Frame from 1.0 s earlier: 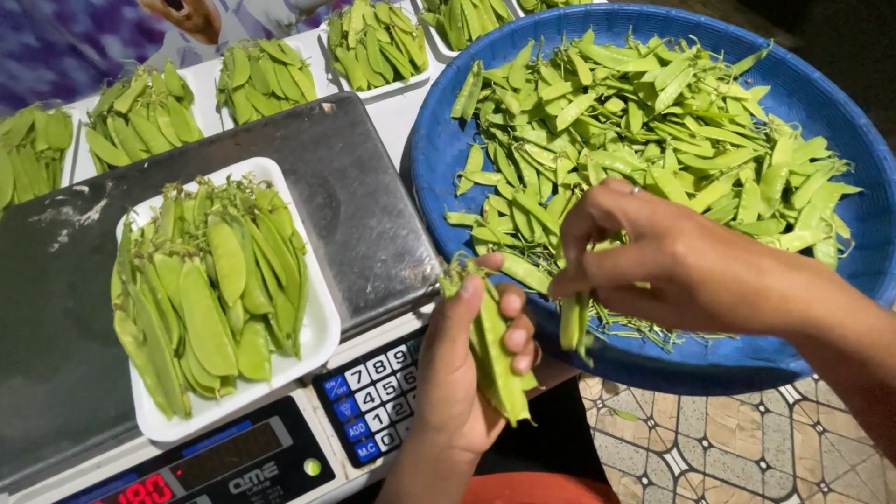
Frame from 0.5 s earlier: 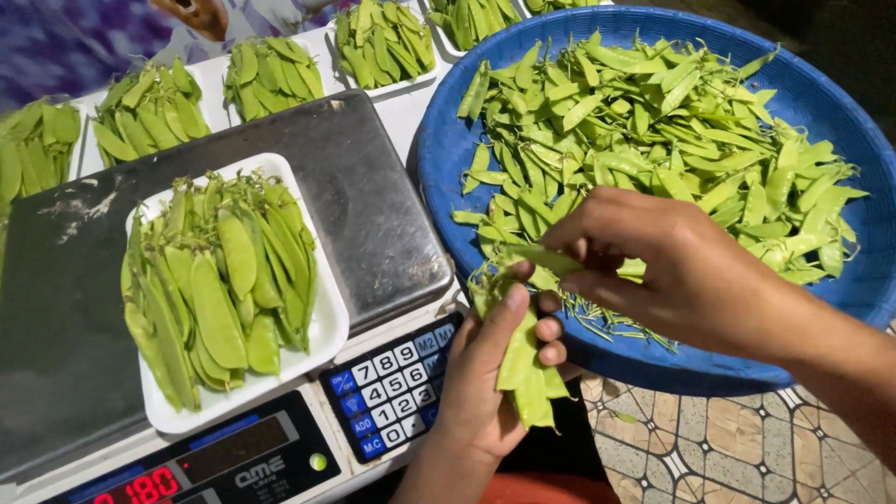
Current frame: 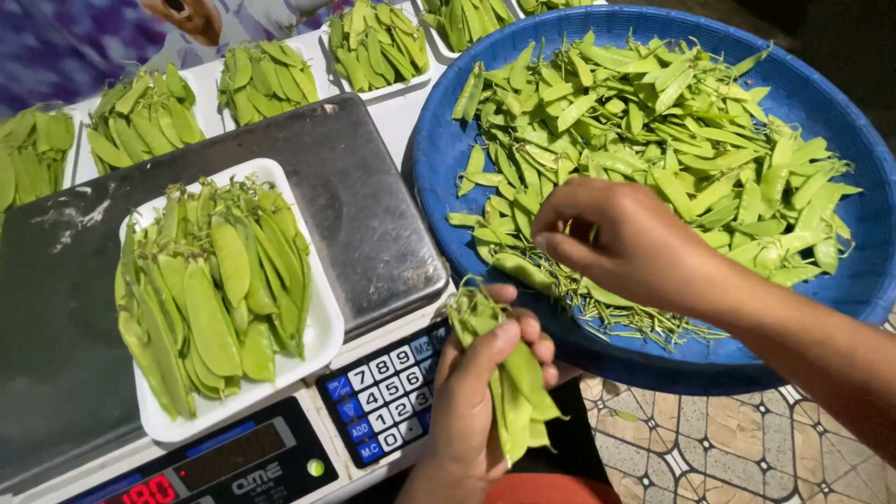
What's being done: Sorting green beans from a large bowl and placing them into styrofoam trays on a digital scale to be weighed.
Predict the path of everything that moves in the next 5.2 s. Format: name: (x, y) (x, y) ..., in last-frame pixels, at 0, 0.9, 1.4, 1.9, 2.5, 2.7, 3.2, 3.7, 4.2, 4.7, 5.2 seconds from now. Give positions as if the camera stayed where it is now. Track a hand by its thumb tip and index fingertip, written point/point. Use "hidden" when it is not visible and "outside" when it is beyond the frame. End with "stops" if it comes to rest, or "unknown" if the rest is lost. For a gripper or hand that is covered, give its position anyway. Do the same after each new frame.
bunch of green bean pods: (504, 375) (522, 392) (528, 403) (489, 419) (488, 417) (487, 416) (493, 419) (502, 413) (504, 431) (499, 443) (501, 417)
green bean pod: (521, 269) (571, 434) hidden hidden hidden hidden hidden hidden hidden hidden hidden
green bean pod: hidden hidden hidden hidden hidden hidden hidden hidden (540, 207) (534, 190) (628, 376)
left hand: (515, 328)/(511, 294) (534, 373)/(540, 325) (561, 384)/(551, 326) (536, 427)/(538, 375) (537, 431)/(534, 379) (537, 433)/(534, 379) (543, 433)/(541, 382) (554, 426)/(550, 376) (556, 445)/(551, 388) (552, 452)/(549, 394) (540, 398)/(532, 347)
right hand: (545, 246)/(537, 251) (579, 426)/(571, 407) (538, 290)/(479, 190) (524, 258)/(508, 222) (530, 195)/(525, 193) (560, 181)/(545, 145) (558, 184)/(555, 165) (552, 206)/(545, 188) (573, 193)/(563, 196) (565, 158)/(551, 163) (620, 310)/(610, 331)

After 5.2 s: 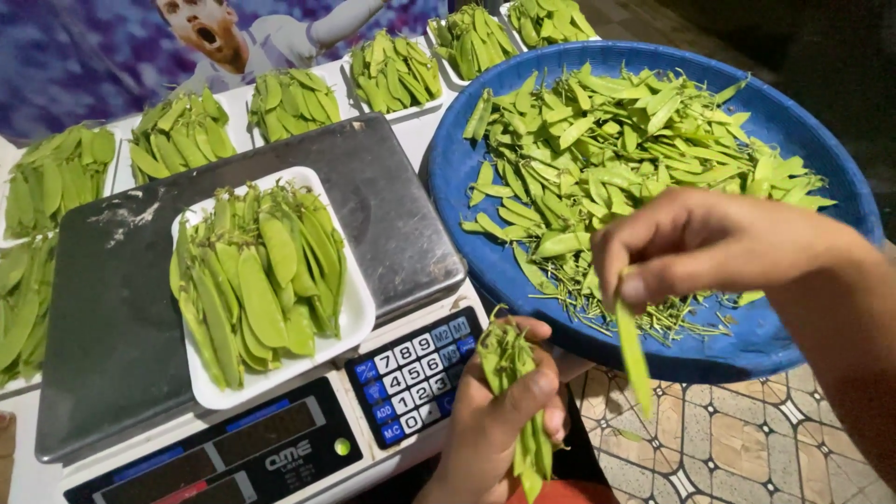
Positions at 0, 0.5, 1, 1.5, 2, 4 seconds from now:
bunch of green bean pods: (519, 399) (536, 410) (528, 418) (527, 404) (527, 361) (446, 407)
green bean pod: (563, 244) (569, 240) (575, 236) (581, 232) (600, 291) hidden
left hand: (555, 378)/(546, 339) (575, 405)/(562, 349) (564, 402)/(559, 360) (565, 389)/(556, 351) (512, 316)/(540, 296) unknown
right hand: (624, 295)/(617, 315) (570, 271)/(554, 281) (558, 252)/(560, 241) (581, 227)/(575, 226) (606, 269)/(566, 233) (516, 428)/(488, 343)

